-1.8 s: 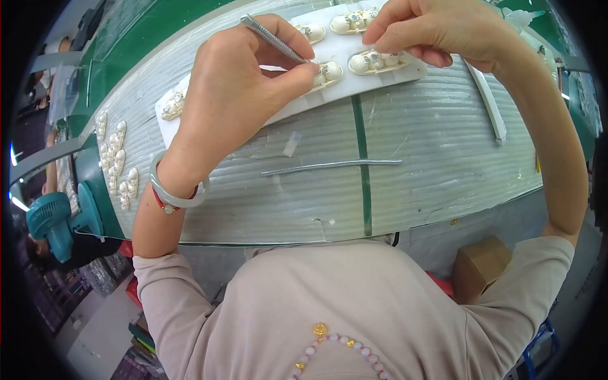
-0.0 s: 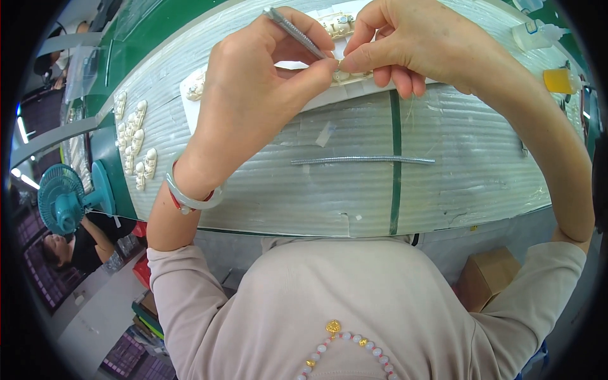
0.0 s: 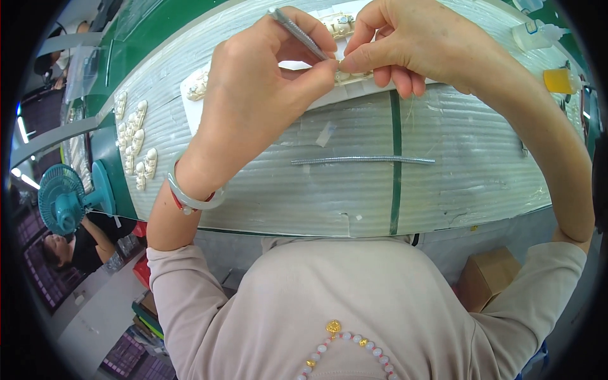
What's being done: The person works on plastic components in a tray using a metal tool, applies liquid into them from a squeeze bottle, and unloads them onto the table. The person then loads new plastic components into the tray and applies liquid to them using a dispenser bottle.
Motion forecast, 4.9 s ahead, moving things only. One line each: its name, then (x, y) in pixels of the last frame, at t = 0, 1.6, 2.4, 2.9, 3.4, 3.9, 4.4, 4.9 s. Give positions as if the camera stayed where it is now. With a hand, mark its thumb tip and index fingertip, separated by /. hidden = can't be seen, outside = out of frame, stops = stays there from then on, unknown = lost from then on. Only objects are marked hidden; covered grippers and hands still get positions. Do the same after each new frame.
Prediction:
short ribbed metal rod: (301, 34) (239, 57) (173, 54) (226, 63) (231, 62) (233, 77) (113, 95) (190, 99)
left hand: (330, 64)/(322, 48) (274, 84)/(267, 71) (221, 68)/(217, 55) (252, 90)/(247, 76) (262, 87)/(252, 73) (256, 94)/(248, 81) (162, 81)/(152, 67) (217, 111)/(208, 95)
right hand: (353, 60)/(370, 73) (310, 83)/(322, 86) (296, 80)/(312, 94) (295, 75)/(302, 81) (289, 77)/(298, 83) (279, 83)/(305, 88) (283, 81)/(304, 85) (281, 84)/(298, 78)

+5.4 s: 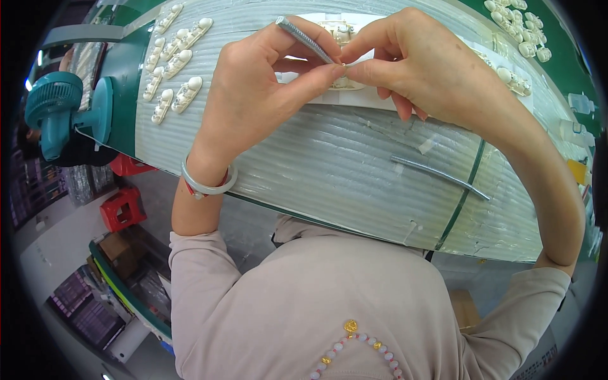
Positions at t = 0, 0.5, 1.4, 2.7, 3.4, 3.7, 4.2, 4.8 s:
short ribbed metal rod: (307, 42) (308, 49) (280, 51) (290, 36) outside outside (368, 158) hidden
left hand: (334, 69)/(332, 51) (324, 65)/(324, 46) (305, 69)/(299, 53) (300, 62)/(300, 53) outside outside (348, 163)/(362, 163) (374, 172)/(377, 160)
right hand: (357, 77)/(347, 61) (344, 67)/(353, 72) (336, 77)/(343, 71) (332, 72)/(345, 74) (325, 86)/(334, 90) (317, 75)/(334, 79) (320, 79)/(323, 73) (579, 174)/(586, 187)

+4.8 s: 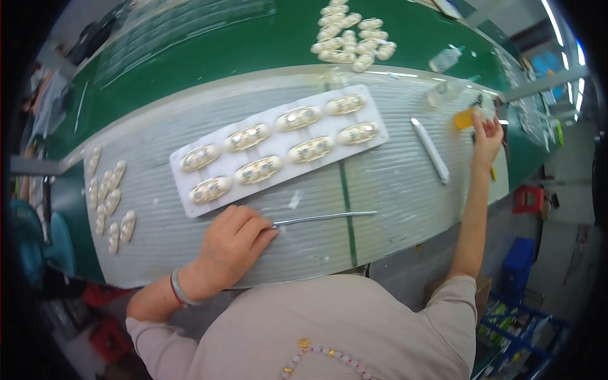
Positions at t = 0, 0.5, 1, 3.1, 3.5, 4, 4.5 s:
squeeze bottle of amber liquid: (465, 119) (504, 129) (358, 81) (241, 133) (244, 132) (253, 153) (265, 155)
left hand: (271, 236)/(266, 228) (272, 235)/(270, 230) (278, 245)/(272, 240) (277, 253)/(269, 244) stops
right hand: (473, 114)/(490, 115) (495, 125)/(495, 107) (386, 63)/(336, 65) (227, 149)/(228, 111) (229, 158)/(228, 111) (239, 186)/(228, 131) (251, 192)/(241, 132)

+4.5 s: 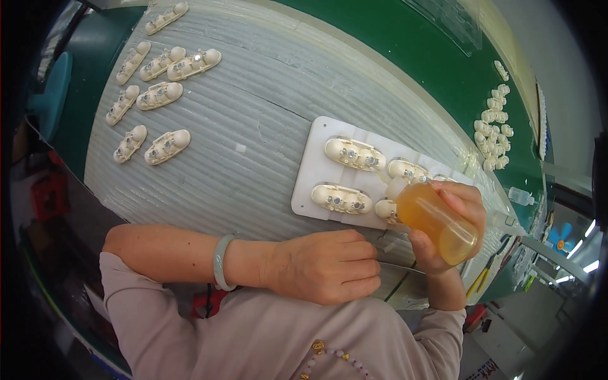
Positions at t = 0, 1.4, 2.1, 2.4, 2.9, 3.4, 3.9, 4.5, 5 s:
squeeze bottle of amber liquid: (434, 219) (427, 222) (441, 233) (449, 234) (444, 234) (445, 233) (452, 238) (453, 236) (469, 245)
left hand: (354, 286)/(364, 278) (356, 285)/(368, 278) (351, 285)/(368, 277) (345, 286)/(363, 281) (342, 284)/(358, 279) (344, 285)/(359, 280) (338, 282)/(357, 277) (339, 281)/(357, 276) (342, 279)/(354, 274)
right hand: (392, 234)/(444, 193) (387, 234)/(443, 200) (404, 242)/(453, 213) (416, 241)/(462, 215) (408, 241)/(458, 214) (412, 240)/(460, 215) (420, 241)/(465, 222) (423, 238)/(467, 221) (446, 245)/(483, 231)

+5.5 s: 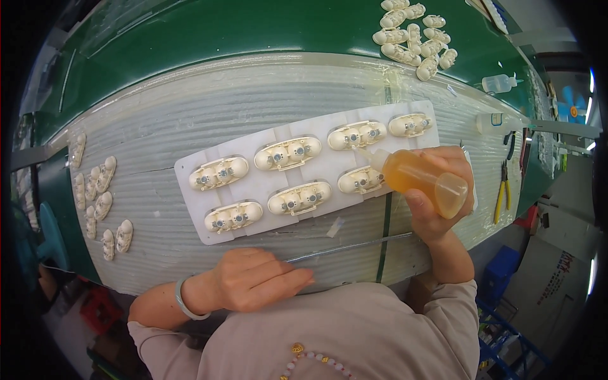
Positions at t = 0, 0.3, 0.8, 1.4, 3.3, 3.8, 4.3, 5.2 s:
squeeze bottle of amber liquid: (422, 180) (432, 179) (447, 177) (449, 173) (468, 168) (472, 163) (476, 163) (317, 256)
left hand: (301, 279)/(304, 273) (301, 278)/(303, 272) (300, 276)/(302, 273) (299, 276)/(300, 272) (286, 276)/(292, 270) (285, 277)/(292, 271) (287, 277)/(293, 271) (222, 237)/(193, 208)
right hand: (390, 196)/(430, 156) (404, 191)/(441, 156) (422, 184)/(454, 157) (428, 175)/(454, 153) (450, 166)/(473, 150) (460, 158)/(478, 149) (471, 160)/(480, 146) (293, 279)/(310, 229)

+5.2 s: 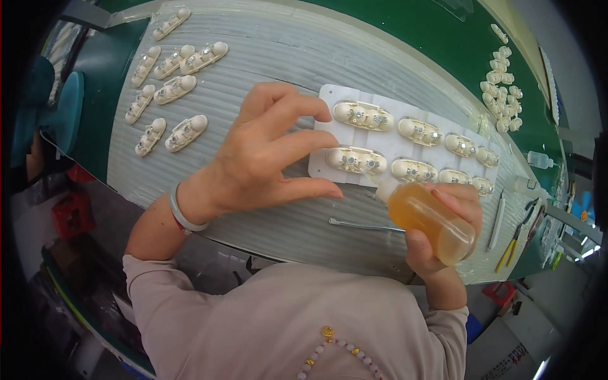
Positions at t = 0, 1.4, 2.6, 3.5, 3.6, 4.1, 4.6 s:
squeeze bottle of amber liquid: (427, 219) (433, 232) (432, 231) (449, 240) (450, 238) (464, 245) (456, 237)
left hand: (321, 179)/(323, 135) (301, 136)/(312, 115) (303, 143)/(306, 128) (288, 131)/(293, 118) (287, 130)/(291, 117) (282, 129)/(286, 116) (277, 124)/(285, 113)
right hand: (385, 240)/(438, 194) (392, 253)/(446, 210) (398, 243)/(446, 213) (411, 248)/(463, 225) (413, 244)/(464, 223) (429, 251)/(475, 230) (424, 244)/(466, 221)

